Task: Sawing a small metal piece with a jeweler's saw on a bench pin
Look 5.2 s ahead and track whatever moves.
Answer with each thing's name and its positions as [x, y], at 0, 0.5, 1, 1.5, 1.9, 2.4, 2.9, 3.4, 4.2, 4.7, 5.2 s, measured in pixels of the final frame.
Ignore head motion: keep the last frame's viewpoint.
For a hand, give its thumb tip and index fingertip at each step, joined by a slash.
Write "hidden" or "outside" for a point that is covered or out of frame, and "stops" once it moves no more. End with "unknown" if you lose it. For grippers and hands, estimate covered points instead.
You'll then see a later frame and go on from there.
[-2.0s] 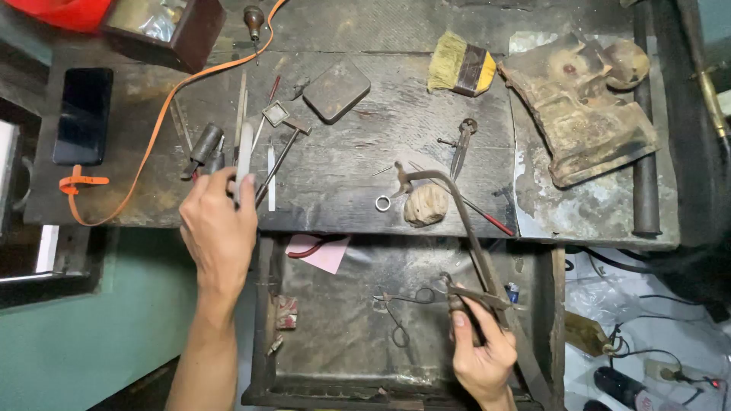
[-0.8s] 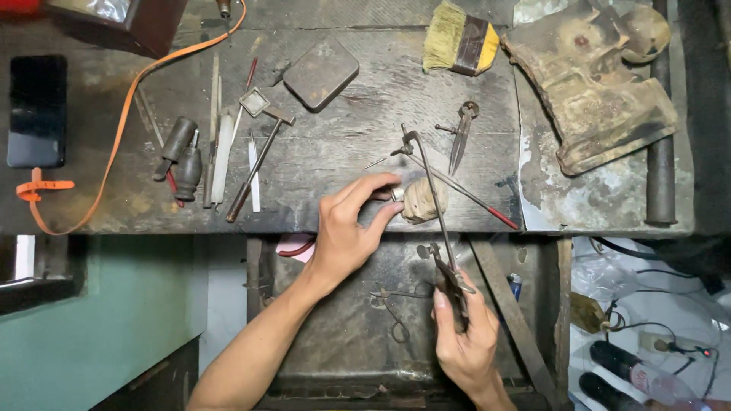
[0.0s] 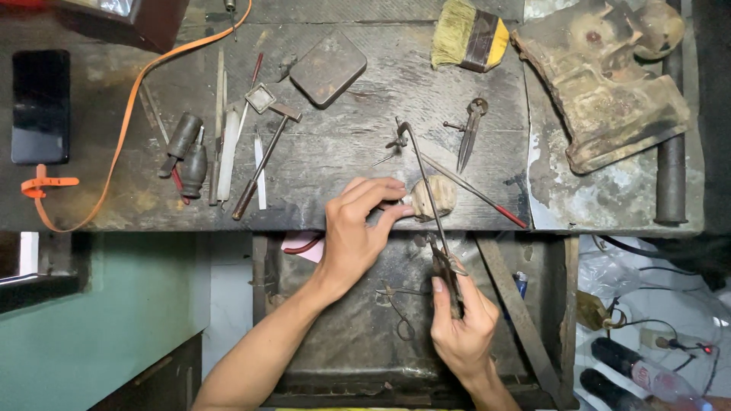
jeweler's saw: [437, 221] [435, 220] [418, 226] [431, 233] [433, 236] [427, 207] [436, 218] [426, 215] [442, 243] [426, 211] [438, 223]
left hand: [411, 205]/[405, 198] [399, 207]/[403, 201] [393, 205]/[396, 207] [396, 203]/[394, 206] [393, 202]/[393, 208] [392, 203]/[394, 207] [395, 203]/[395, 203] [393, 204]/[394, 204] [391, 203]/[392, 206] [393, 201]/[391, 207] [397, 202]/[399, 198]
right hand: [439, 283]/[445, 261] [437, 280]/[434, 285] [431, 277]/[431, 257] [436, 296]/[435, 280] [440, 305]/[441, 284] [431, 275]/[430, 256] [442, 290]/[442, 271] [435, 286]/[436, 264] [452, 316]/[450, 286] [436, 285]/[437, 258] [447, 297]/[448, 272]

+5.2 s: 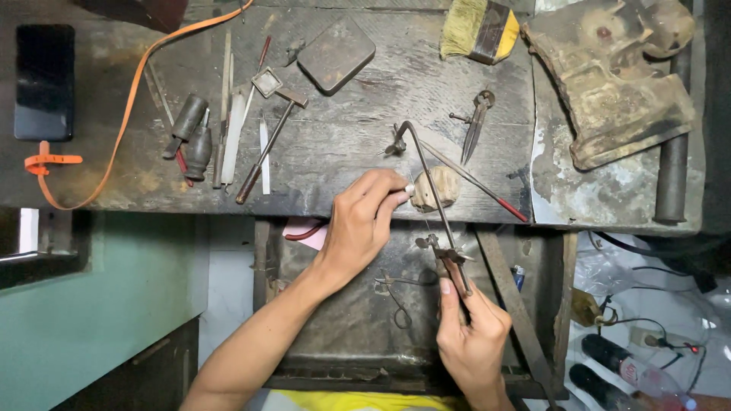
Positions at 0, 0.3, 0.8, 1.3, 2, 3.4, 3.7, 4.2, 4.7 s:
jeweler's saw: [441, 213] [436, 210] [432, 204] [435, 217] [448, 215] [432, 202] [431, 199] [445, 216] [435, 211]
right hand: [447, 286]/[449, 261] [442, 280]/[445, 256] [437, 270]/[438, 247] [439, 287]/[438, 265] [446, 285]/[449, 262] [436, 272]/[438, 248] [437, 268]/[437, 244] [449, 285]/[449, 260] [439, 281]/[442, 258]

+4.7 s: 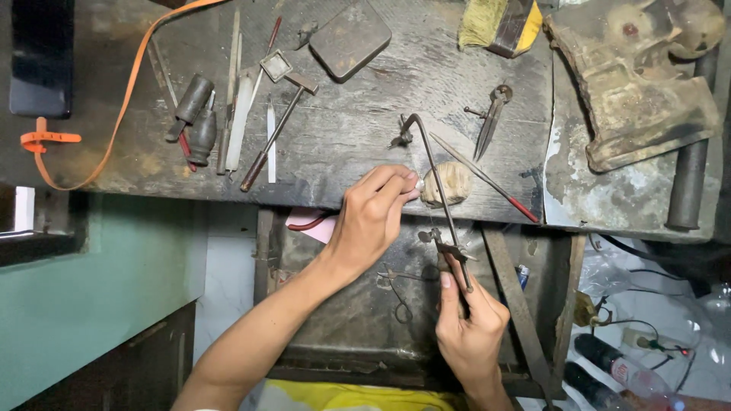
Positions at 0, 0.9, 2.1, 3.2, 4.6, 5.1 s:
right hand: [447, 279]/[451, 256] [457, 294]/[457, 264] [447, 276]/[449, 251] [451, 272]/[451, 245] [448, 277]/[449, 255] [445, 276]/[448, 252]

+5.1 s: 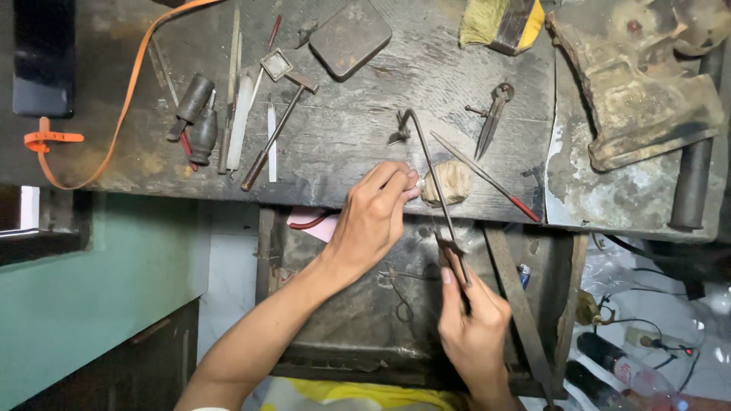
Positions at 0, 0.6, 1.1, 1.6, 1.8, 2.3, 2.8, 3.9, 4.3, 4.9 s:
jeweler's saw: [443, 203] [461, 215] [448, 207] [457, 230] [441, 199] [458, 229] [448, 209] [444, 203] [451, 225] [475, 223]
left hand: [406, 185]/[407, 190] [409, 185]/[409, 189] [411, 188]/[414, 184] [404, 186]/[411, 192] [403, 186]/[409, 192] [407, 186]/[408, 193] [414, 188]/[413, 188] [405, 186]/[406, 191] [405, 185]/[406, 190] [413, 188]/[428, 173]
right hand: [446, 275]/[449, 252] [461, 287]/[464, 261] [451, 278]/[453, 256] [463, 298]/[464, 273] [447, 268]/[448, 244] [460, 295]/[462, 273] [452, 279]/[455, 259] [444, 275]/[445, 254] [445, 288]/[448, 265] [460, 287]/[463, 266]

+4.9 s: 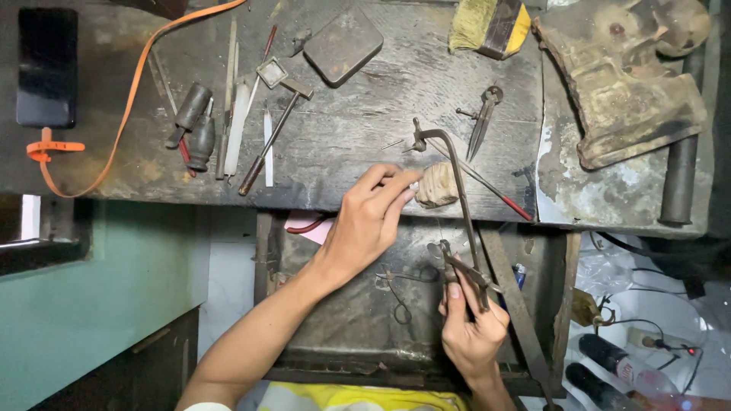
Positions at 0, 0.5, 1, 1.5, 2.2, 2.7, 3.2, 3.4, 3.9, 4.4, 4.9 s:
jeweler's saw: [468, 225] [467, 219] [450, 206] [453, 207] [463, 219] [459, 207] [508, 214] [491, 214] [484, 207] [462, 222] [429, 232]
white wax candle stick: [236, 129] [236, 129] [236, 129] [236, 129] [236, 129] [236, 129] [236, 129] [236, 129] [234, 118] [354, 210] [364, 201]
left hand: [406, 190]/[419, 175] [428, 196]/[422, 168] [418, 193]/[416, 181] [415, 189]/[417, 187] [415, 186]/[415, 190] [417, 186]/[413, 193] [379, 199]/[411, 170] [341, 171]/[361, 148] [239, 126]/[228, 128] [342, 220]/[354, 206] [358, 195]/[372, 195]
right hand: [455, 287]/[457, 267] [457, 282]/[463, 262] [443, 273]/[446, 250] [436, 274]/[443, 251] [442, 293]/[445, 265] [432, 278]/[438, 251] [465, 290]/[472, 269] [456, 289]/[465, 265] [450, 284]/[464, 261] [439, 293]/[452, 272] [432, 304]/[443, 280]

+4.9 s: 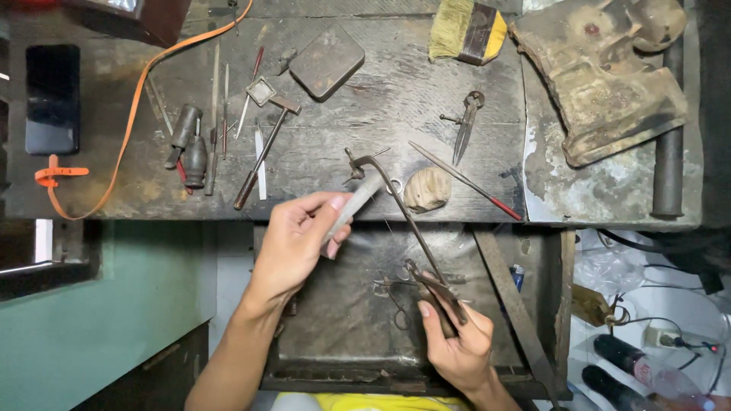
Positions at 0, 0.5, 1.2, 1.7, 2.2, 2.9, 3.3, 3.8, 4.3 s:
jeweler's saw: [417, 235] [498, 216] [418, 209] [410, 195] [413, 201] [409, 191] [409, 197] [417, 209] [422, 201]
white wax candle stick: [352, 208] [293, 152] stops
left hand: [342, 202]/[358, 202] [404, 205]/[403, 172] [401, 190]/[394, 187] [395, 184]/[394, 185] [390, 183]/[390, 189] [390, 183]/[389, 189] [389, 183]/[389, 189] [390, 184]/[390, 189] [390, 185]/[392, 175]
right hand: [423, 307]/[432, 282] [458, 289]/[473, 264] [429, 273]/[433, 251] [423, 264]/[427, 245] [423, 269]/[427, 253] [420, 264]/[426, 240] [424, 271]/[427, 250] [428, 280]/[431, 256] [431, 275]/[433, 255]

